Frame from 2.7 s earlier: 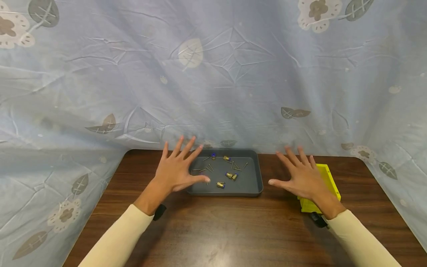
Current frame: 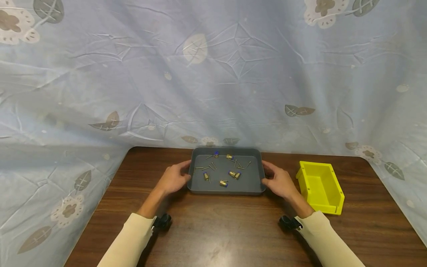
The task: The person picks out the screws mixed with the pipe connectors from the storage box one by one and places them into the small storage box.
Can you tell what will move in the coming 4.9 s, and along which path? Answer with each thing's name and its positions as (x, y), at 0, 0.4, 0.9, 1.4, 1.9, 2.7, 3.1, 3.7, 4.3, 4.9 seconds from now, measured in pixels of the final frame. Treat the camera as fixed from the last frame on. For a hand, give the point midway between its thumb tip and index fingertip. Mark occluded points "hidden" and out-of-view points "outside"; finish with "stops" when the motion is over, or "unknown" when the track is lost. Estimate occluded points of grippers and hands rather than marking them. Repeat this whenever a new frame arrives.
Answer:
gray rectangular tray: (226, 171) (228, 172) (229, 175) (231, 178) (235, 182) (240, 189) (242, 193) (245, 197) stops
left hand: (184, 166) (185, 168) (186, 170) (188, 173) (190, 177) (194, 183) (195, 187) (197, 191) (198, 189) (199, 180)
right hand: (254, 168) (256, 170) (258, 172) (260, 176) (264, 180) (269, 188) (271, 192) (275, 197) (276, 194) (269, 180)

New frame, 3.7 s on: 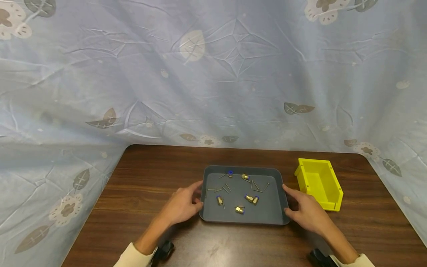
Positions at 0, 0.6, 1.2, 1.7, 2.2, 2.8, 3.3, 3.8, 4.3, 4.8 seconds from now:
left hand: (196, 189) (197, 187) (198, 178) stops
right hand: (273, 194) (274, 192) (268, 178) (257, 174) (252, 180) (250, 185) (251, 187) (252, 186) stops

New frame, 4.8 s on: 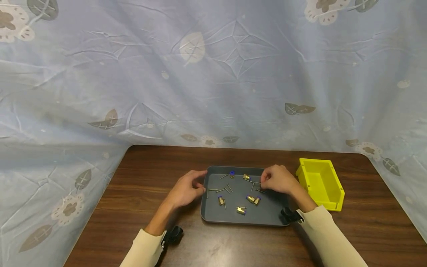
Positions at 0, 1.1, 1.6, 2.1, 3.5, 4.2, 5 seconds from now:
thin metal screw: (258, 183) (272, 176) (282, 174) (299, 172) (311, 174) hidden hidden
right hand: (253, 182) (266, 176) (275, 174) (292, 171) (305, 171) (306, 171) (297, 163)

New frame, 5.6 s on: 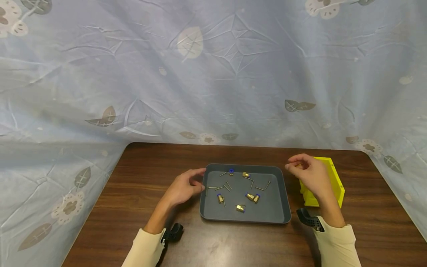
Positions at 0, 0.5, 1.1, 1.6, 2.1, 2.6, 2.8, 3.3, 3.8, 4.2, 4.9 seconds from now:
right hand: (278, 163) (268, 167) (262, 171) (261, 174) (260, 176) (259, 175) (259, 176) (260, 179) (261, 181) (261, 180) (260, 177)

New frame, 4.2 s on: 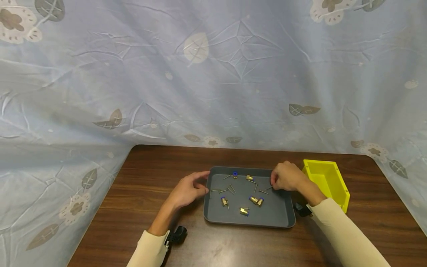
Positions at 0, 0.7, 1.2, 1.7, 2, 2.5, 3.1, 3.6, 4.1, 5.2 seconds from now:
thin metal screw: (270, 188) (269, 181) (269, 179) (272, 177) (273, 177) (278, 177) (294, 174) (307, 173) (317, 176) (316, 178)
right hand: (264, 184) (264, 180) (264, 177) (267, 178) (269, 178) (274, 178) (289, 175) (300, 174) (310, 174) (308, 173)

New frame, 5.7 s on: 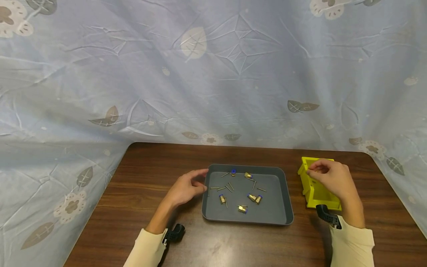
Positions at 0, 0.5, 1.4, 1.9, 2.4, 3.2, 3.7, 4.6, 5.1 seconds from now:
right hand: (298, 169) (285, 171) (266, 176) (259, 176) (254, 180) (254, 184) (254, 186) stops

